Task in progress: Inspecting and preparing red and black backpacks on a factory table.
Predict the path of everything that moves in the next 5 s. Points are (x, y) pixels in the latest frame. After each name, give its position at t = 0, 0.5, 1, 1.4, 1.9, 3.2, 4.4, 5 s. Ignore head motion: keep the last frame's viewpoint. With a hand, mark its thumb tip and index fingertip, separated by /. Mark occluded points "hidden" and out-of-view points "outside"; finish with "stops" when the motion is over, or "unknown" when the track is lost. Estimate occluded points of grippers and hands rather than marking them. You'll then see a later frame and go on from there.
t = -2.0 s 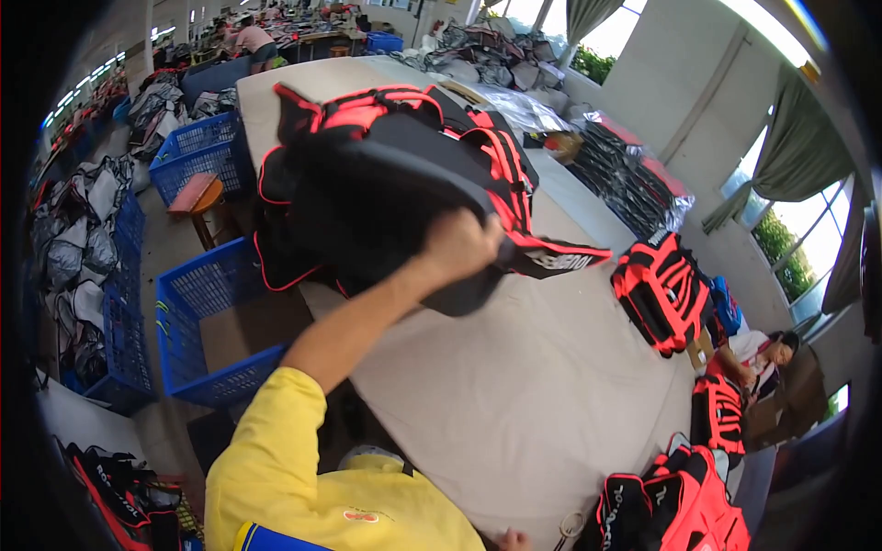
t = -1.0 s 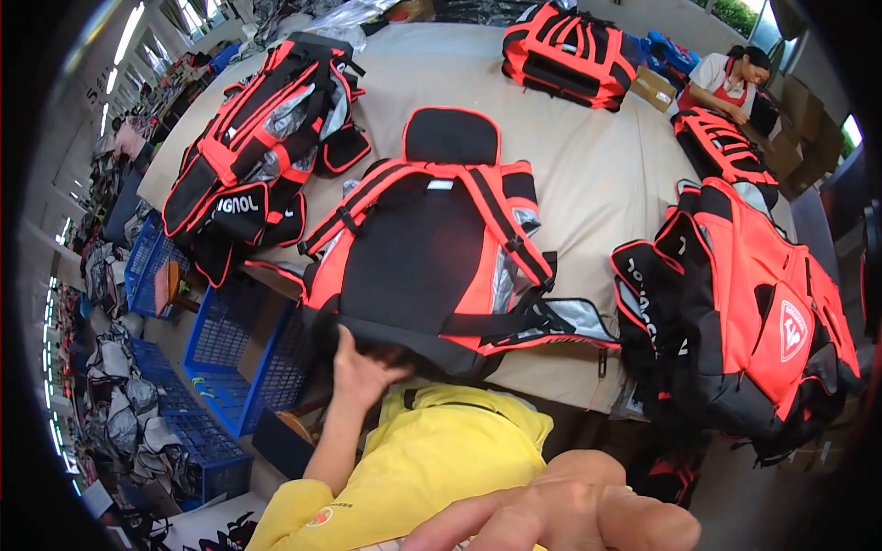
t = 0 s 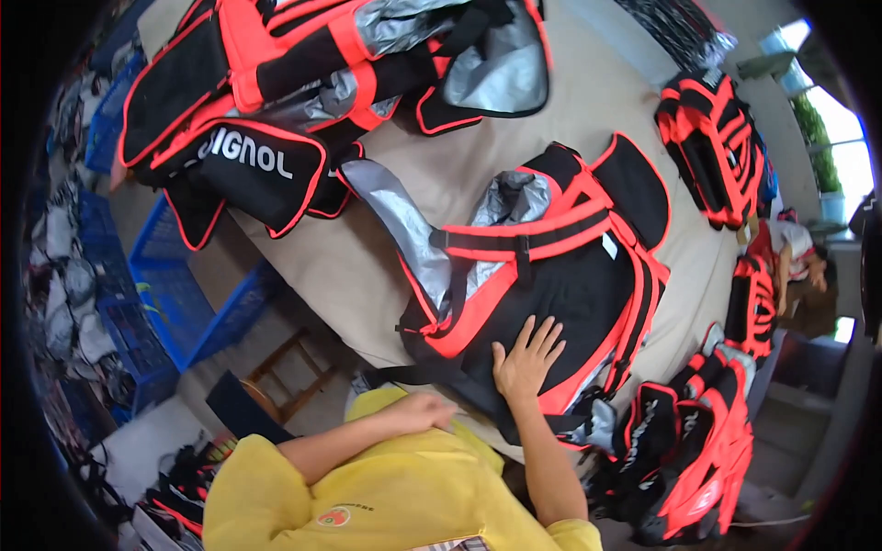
left hand: (455, 406)/(448, 415) (494, 255)/(474, 217) (516, 469)/(522, 452) (539, 203)/(516, 190) (528, 222)/(521, 223) (463, 331)/(441, 297) (449, 280)/(433, 231) (449, 269)/(435, 226)
right hand: (496, 342)/(534, 318) (504, 346)/(539, 322) (668, 368)/(654, 357) (592, 238)/(610, 224) (569, 247)/(584, 234) stops

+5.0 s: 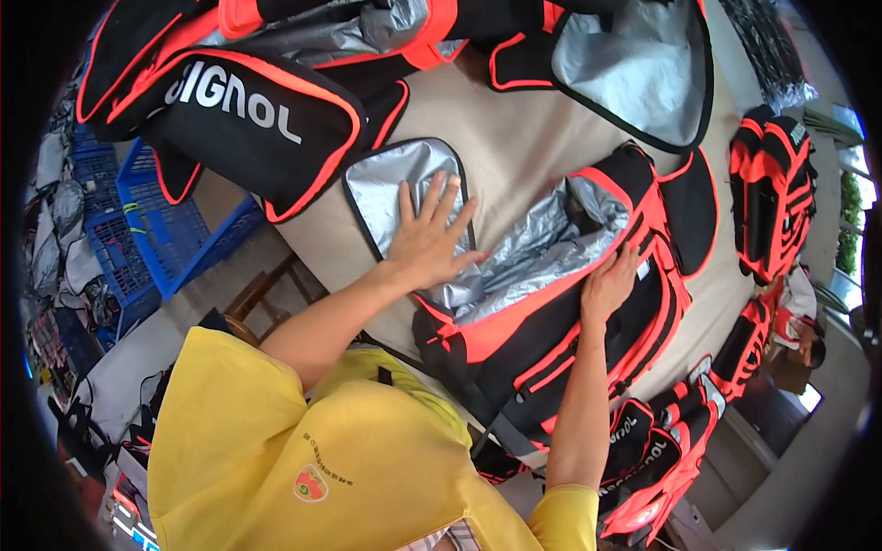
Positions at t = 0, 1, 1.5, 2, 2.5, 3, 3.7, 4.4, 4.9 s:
red and black backpack: (565, 296) (574, 295) (570, 298) (576, 299) (570, 285) (567, 284) (569, 286) (573, 294) (543, 300)
left hand: (477, 255)/(471, 201) (451, 248)/(447, 207) (630, 335)/(640, 314) (610, 239)/(624, 217) (609, 242)/(624, 221) unknown
right hand: (610, 252)/(627, 243) (530, 356)/(580, 353) (516, 356)/(560, 350) (671, 256)/(674, 253) (653, 239)/(655, 231) (647, 239)/(650, 232) (663, 215)/(661, 209) (669, 300)/(669, 291) (623, 322)/(624, 318)

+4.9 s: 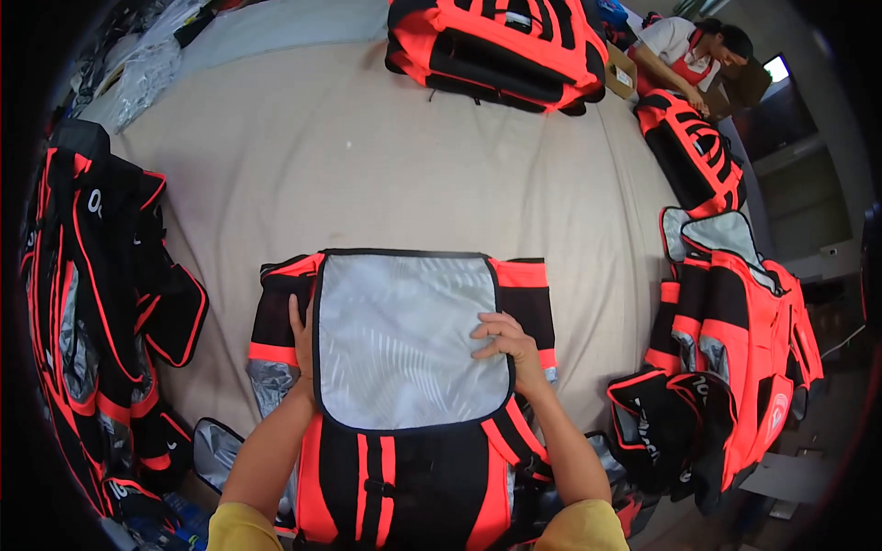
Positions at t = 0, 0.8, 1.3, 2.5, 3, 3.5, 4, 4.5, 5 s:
red and black backpack: (407, 413) (403, 412) (406, 407) (366, 459) (386, 421) (383, 429) (386, 450) outside outside
left hand: (360, 333)/(349, 298) (358, 330)/(346, 294) (352, 325)/(347, 294) (299, 481)/(255, 433) (228, 330)/(267, 313) (226, 344)/(264, 326) (340, 510)/(355, 488) outside/(374, 550) outside
right hand: (485, 358)/(479, 356) (493, 345)/(478, 342) (414, 474)/(396, 468) (437, 430)/(438, 408) (398, 393)/(415, 365) (403, 391)/(418, 367) (427, 367)/(406, 353) (470, 481)/(479, 461) (404, 538)/(392, 520)

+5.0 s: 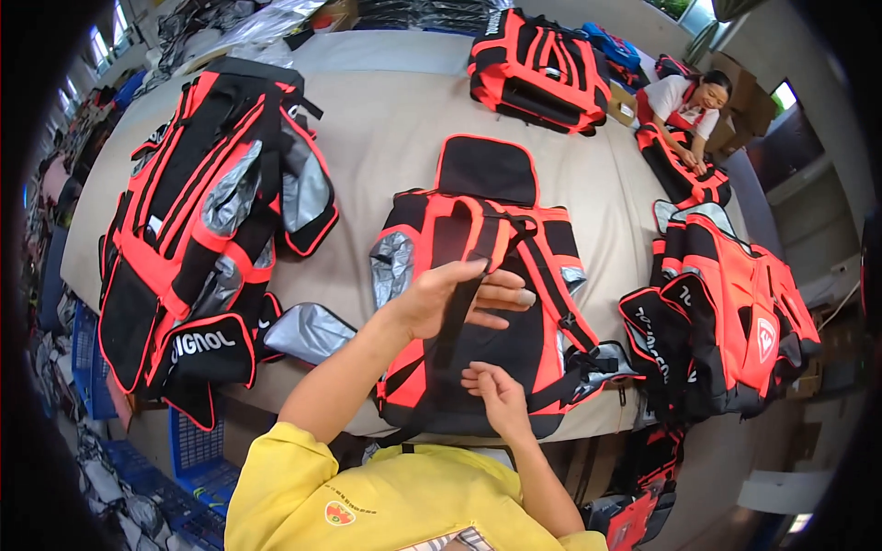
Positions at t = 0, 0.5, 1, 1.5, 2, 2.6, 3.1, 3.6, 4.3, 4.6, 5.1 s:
red and black backpack: (475, 310) (438, 317) (466, 314) (483, 311) (489, 304) (482, 297) (476, 289) (476, 285) (474, 290) stops
left hand: (480, 259)/(520, 284) (458, 220)/(483, 266) (440, 260)/(449, 289) (415, 330)/(399, 313) (403, 309)/(390, 278) (465, 309)/(457, 285) (460, 317)/(450, 290) (459, 316)/(449, 290) unknown
right hand: (480, 374)/(469, 366) (447, 392)/(443, 382) (434, 420)/(437, 385) (429, 421)/(418, 399) (546, 366)/(561, 341) (549, 296)/(567, 261) (560, 232)/(530, 240) (521, 295)/(509, 293) (522, 310)/(530, 298) (504, 278)/(506, 275) (503, 287)/(502, 283)

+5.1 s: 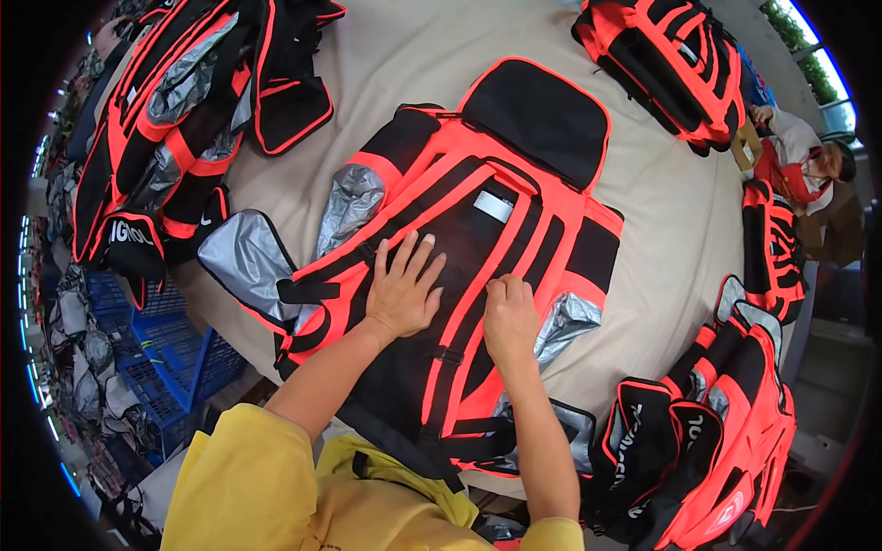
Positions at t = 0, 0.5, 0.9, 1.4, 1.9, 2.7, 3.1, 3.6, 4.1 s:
red and black backpack: (452, 282) (455, 281) (434, 276) (453, 276) (454, 277) (433, 290) (429, 298) (431, 306) (440, 301)
left hand: (438, 292)/(442, 257) (445, 292)/(447, 257) (470, 296)/(478, 278) (510, 275)/(517, 266) (506, 287)/(515, 280) (322, 284)/(320, 236) (305, 289)/(316, 277) (436, 371)/(449, 353) (473, 253)/(474, 231)
right hand: (493, 292)/(495, 285) (563, 423)/(563, 423) (545, 504)/(554, 500) (438, 365)/(486, 350) (438, 368)/(486, 355) (475, 382)/(514, 380) (521, 435)/(532, 424) (345, 431)/(364, 411) (351, 437)/(366, 416)

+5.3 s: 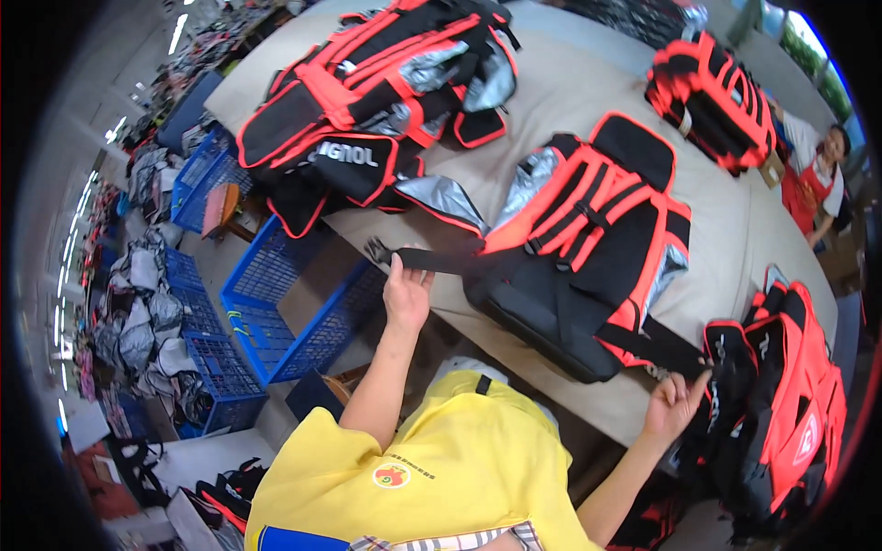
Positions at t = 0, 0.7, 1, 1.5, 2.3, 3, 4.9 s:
red and black backpack: (586, 248) (606, 267) (635, 289) (609, 272) (607, 242) (658, 255) (657, 258)
left hand: (393, 255)/(409, 246) (482, 295)/(478, 298) (503, 288)/(522, 272) (555, 226)/(546, 226) (533, 331)/(547, 304) (658, 319)/(663, 312) (670, 373)/(669, 367)
right hand: (708, 379)/(709, 361) (672, 394)/(692, 387) (669, 396)/(686, 386) (557, 269)/(579, 244) (616, 375)/(626, 369) (664, 397)/(680, 391) (648, 434)/(643, 434)

